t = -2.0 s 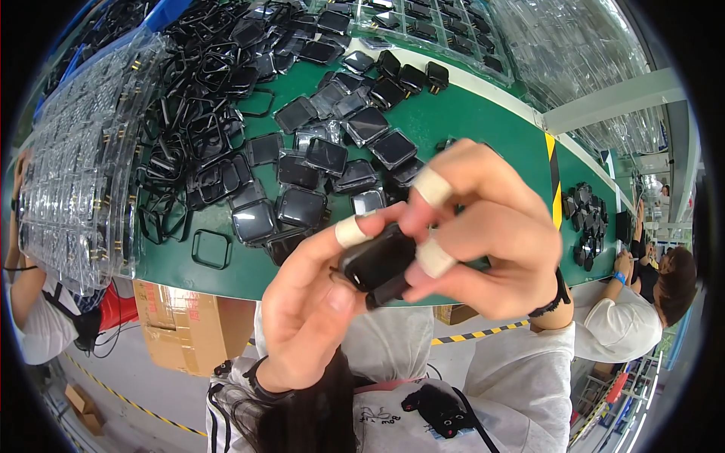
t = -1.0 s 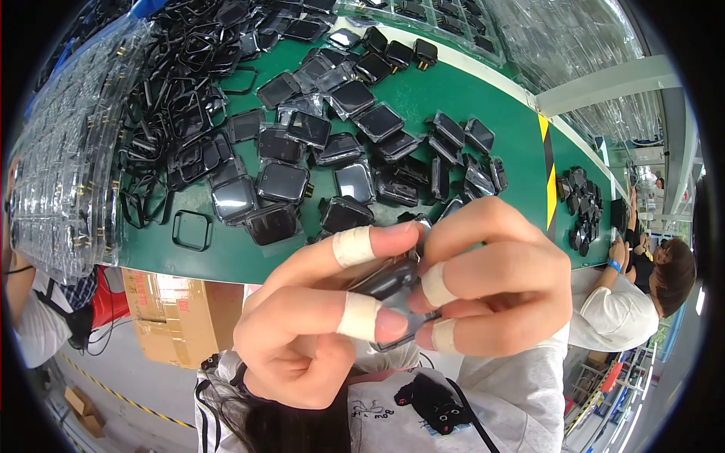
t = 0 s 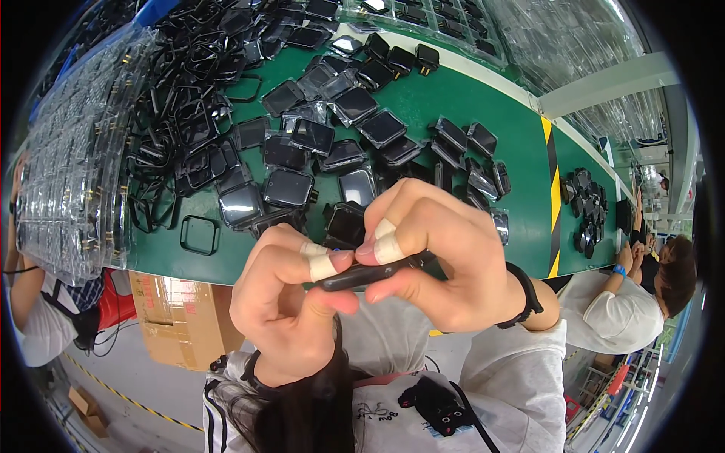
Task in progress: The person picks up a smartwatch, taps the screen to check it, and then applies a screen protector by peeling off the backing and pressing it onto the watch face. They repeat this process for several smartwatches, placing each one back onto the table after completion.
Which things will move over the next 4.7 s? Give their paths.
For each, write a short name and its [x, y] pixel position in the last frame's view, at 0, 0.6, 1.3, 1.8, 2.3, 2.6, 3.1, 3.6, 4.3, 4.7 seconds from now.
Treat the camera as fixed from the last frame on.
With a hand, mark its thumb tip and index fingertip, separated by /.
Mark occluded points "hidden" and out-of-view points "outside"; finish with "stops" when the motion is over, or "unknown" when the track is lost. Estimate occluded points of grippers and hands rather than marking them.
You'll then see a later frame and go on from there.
black smartwatch body: [365, 273] [429, 97] hidden hidden [414, 107] stops
black smartwatch body: [427, 57] [427, 57] [259, 226] [256, 205] [275, 232] [263, 231] [269, 230] [211, 220] [211, 221] [249, 235]
dark screen protector: [365, 268] [426, 100] hidden hidden hidden hidden hidden hidden hidden hidden
dark screen protector: [250, 133] [250, 133] [250, 133] [250, 133] [250, 133] [250, 132] [251, 132] [251, 132] [308, 259] [418, 319]
black square bezel frame: hidden hidden [201, 122] [211, 202] [238, 224] [223, 225] [228, 227] [184, 219] [201, 224] [243, 239]
left hand: [368, 289]/[336, 257] [330, 240]/[317, 188] [214, 223]/[227, 168] [205, 224]/[207, 171] [255, 252]/[234, 196] [244, 251]/[214, 196] [227, 243]/[215, 195] [186, 237]/[171, 196] [198, 237]/[177, 201] [238, 264]/[213, 211]
right hand: [368, 296]/[383, 259] [442, 101]/[441, 69] [245, 107]/[216, 97] [236, 178]/[210, 162] [244, 223]/[219, 190] [225, 209]/[210, 184] [230, 209]/[217, 192] [261, 137]/[242, 119] [371, 232]/[357, 265] [437, 306]/[479, 327]

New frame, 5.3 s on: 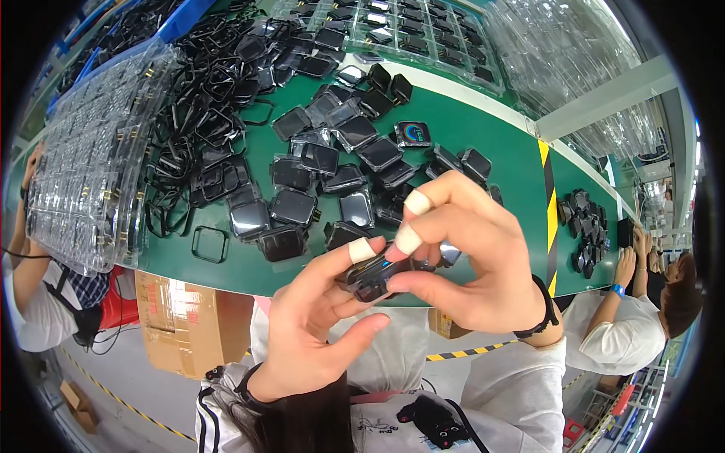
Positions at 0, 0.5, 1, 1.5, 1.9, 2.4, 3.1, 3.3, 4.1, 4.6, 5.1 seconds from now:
black smartwatch body: [372, 275] [371, 288] [373, 294] [388, 291] [439, 164] hidden hidden hidden [449, 129] stops
black smartwatch body: [400, 88] [400, 88] [400, 88] [400, 88] [400, 88] [403, 82] [330, 281] [273, 247] [281, 229] [264, 230] [291, 238]
dark screen protector: [379, 277] [368, 280] [374, 284] [393, 280] [439, 163] hidden hidden hidden hidden hidden hidden
dark screen protector: [291, 122] [291, 122] [291, 122] [291, 122] [291, 122] [291, 122] [291, 122] [291, 122] [291, 122] [290, 119] [296, 167]
black square bezel frame: [372, 275] [371, 288] [373, 294] [388, 290] [439, 169] hidden hidden hidden hidden hidden hidden
black square bezel frame: [256, 112] [256, 112] [256, 112] [256, 112] [256, 112] [256, 112] [256, 112] [257, 116] [272, 222] [257, 227] [286, 234]
left hand: [380, 322]/[365, 239] [370, 293]/[359, 254] [375, 304]/[357, 276] [375, 293]/[373, 264] [373, 267]/[356, 227] [328, 243]/[328, 202] [330, 295]/[346, 239] [281, 286]/[275, 214] [276, 254]/[264, 208] [270, 249]/[242, 213] [297, 260]/[272, 216]
right hand: [403, 279]/[405, 248] [383, 300]/[388, 268] [375, 316]/[389, 277] [382, 305]/[402, 273] [447, 182]/[459, 167] [404, 92]/[406, 72] [291, 149]/[292, 132] [276, 115]/[274, 101] [296, 206]/[281, 187] [313, 132]/[277, 116] [335, 202]/[290, 151]

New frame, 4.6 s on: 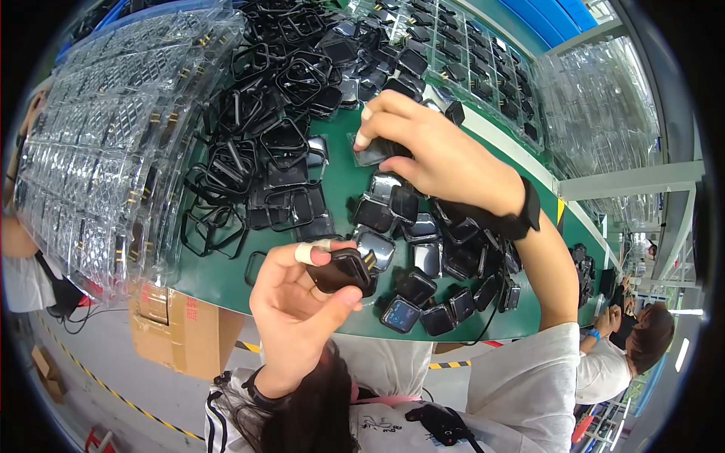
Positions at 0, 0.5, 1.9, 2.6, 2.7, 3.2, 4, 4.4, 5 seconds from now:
black smartwatch body: [342, 272] [370, 282] [430, 303] [427, 327] [423, 328] [435, 314] [483, 164] stops
black smartwatch body: [453, 113] [453, 113] [453, 113] [453, 113] [453, 113] [453, 113] [457, 115] [338, 266] [358, 263]
dark screen protector: [374, 151] [429, 243] [445, 308] [437, 326] [433, 327] [447, 313] hidden hidden hidden
black square bezel frame: [342, 272] [371, 283] [441, 307] [437, 329] [433, 331] [447, 316] hidden hidden hidden
left hand: [348, 293]/[321, 253] [374, 305]/[356, 260] [432, 334]/[434, 271] [434, 333]/[424, 311] [432, 337]/[418, 315] [435, 322]/[429, 293] [376, 282]/[368, 240] [328, 288]/[329, 214] [375, 304]/[338, 220]
right hand: [390, 168]/[361, 144] [443, 271]/[438, 232] [449, 309]/[468, 284] [435, 336]/[454, 310] [431, 345]/[450, 317] [442, 339]/[455, 303] [448, 122]/[451, 97] [358, 184]/[338, 156] [390, 253]/[393, 237]

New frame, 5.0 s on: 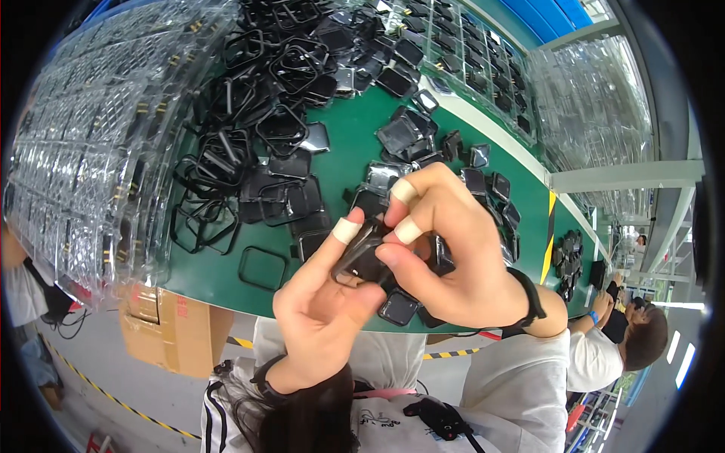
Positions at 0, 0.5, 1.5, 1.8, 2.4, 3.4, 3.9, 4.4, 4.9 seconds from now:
black smartwatch body: [365, 256] [362, 257] [393, 270] [423, 275] [445, 286] [439, 317] [446, 280] [464, 223] [476, 176]
dark screen protector: hidden [398, 134] [476, 247] [475, 297] [445, 287] [437, 313] [447, 281] hidden hidden
black square bezel frame: [358, 251] [358, 258] [389, 270] [418, 274] [441, 285] [436, 316] [447, 281] hidden hidden
left hand: [383, 297]/[342, 212] [360, 279]/[339, 219] [385, 285]/[372, 236] [422, 305]/[406, 241] [441, 319]/[434, 251] [437, 323]/[428, 307] [439, 300]/[415, 240] [381, 278]/[379, 249] [267, 298]/[263, 282]
right hand: [397, 245]/[402, 229] [419, 137]/[410, 124] [498, 267]/[500, 237] [486, 286]/[491, 274] [460, 280]/[472, 265] [439, 330]/[455, 306] [453, 279]/[469, 252] [456, 102]/[458, 81] [423, 111]/[418, 87]

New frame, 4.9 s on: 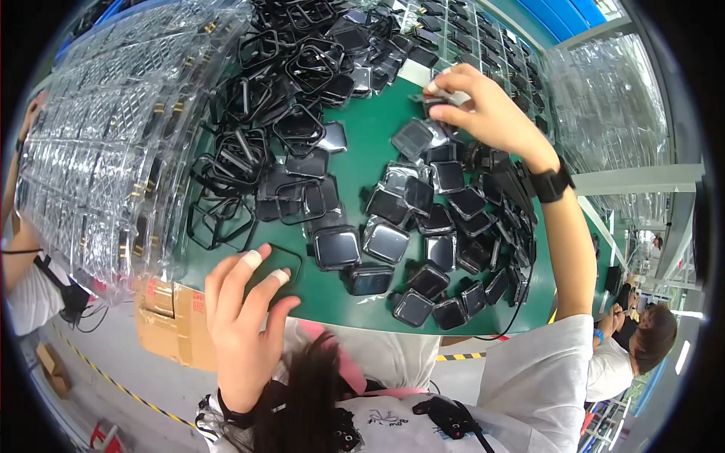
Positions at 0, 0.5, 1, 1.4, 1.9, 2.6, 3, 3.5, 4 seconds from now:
black smartwatch body: [487, 176] [496, 137] stops
black smartwatch body: [468, 155] [468, 155] [468, 155] [472, 159] [467, 271] [443, 296] [415, 283] [363, 256] [400, 276]
dark screen protector: [432, 101] [436, 109] [436, 109] [436, 109] [436, 109] [436, 109] [436, 109] [422, 105] [461, 299]
black square bezel frame: [280, 264] [343, 281] [380, 280] [413, 279] [456, 276] [441, 296] [415, 283] [363, 256] [401, 276]
left hand: [278, 297]/[273, 281] [337, 310]/[335, 307] [384, 296]/[398, 292] [386, 283]/[398, 268] [437, 297]/[436, 220] [426, 321]/[438, 252] [407, 306]/[406, 243] [367, 283]/[339, 224] [400, 310]/[378, 247]
right hand: [435, 109]/[429, 86] [432, 247]/[424, 206] [512, 193]/[504, 177] [466, 166]/[466, 153] [476, 262]/[474, 247] [438, 290]/[435, 267] [418, 279]/[412, 249] [427, 110]/[431, 91] [465, 310]/[483, 333]

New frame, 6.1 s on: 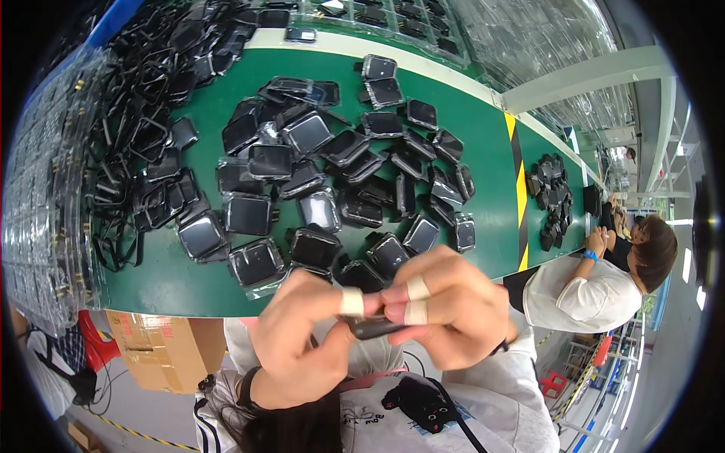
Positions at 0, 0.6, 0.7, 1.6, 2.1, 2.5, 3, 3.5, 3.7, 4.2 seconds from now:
black smartwatch body: [374, 325] [398, 354] [404, 351] [263, 361] hidden hidden hidden hidden hidden hidden
black smartwatch body: hidden hidden hidden hidden hidden [389, 192] [243, 224] [158, 229] [174, 211] [198, 203]
dark screen protector: [374, 320] [423, 348] [431, 344] [284, 364] hidden hidden hidden hidden hidden hidden
black square bezel frame: [374, 325] [398, 354] [404, 351] [263, 361] hidden hidden hidden hidden hidden hidden
black square bezel frame: hidden hidden hidden hidden hidden hidden hidden hidden [245, 15] [227, 57]
left hand: [358, 305]/[353, 277] [381, 351]/[386, 341] [389, 355]/[393, 343] [289, 386]/[245, 342] [249, 263]/[238, 232] [202, 225]/[176, 185] [222, 248]/[236, 187] [161, 254]/[144, 213] [178, 237]/[157, 197] [211, 231]/[185, 184]
right hand: [382, 339]/[399, 309] [381, 346]/[399, 335] [385, 347]/[402, 335] [359, 334]/[377, 301] [345, 285]/[346, 250] [378, 209]/[390, 184] [289, 137]/[290, 102] [241, 15]/[235, 5] [247, 19]/[239, 12] [259, 59]/[250, 41]

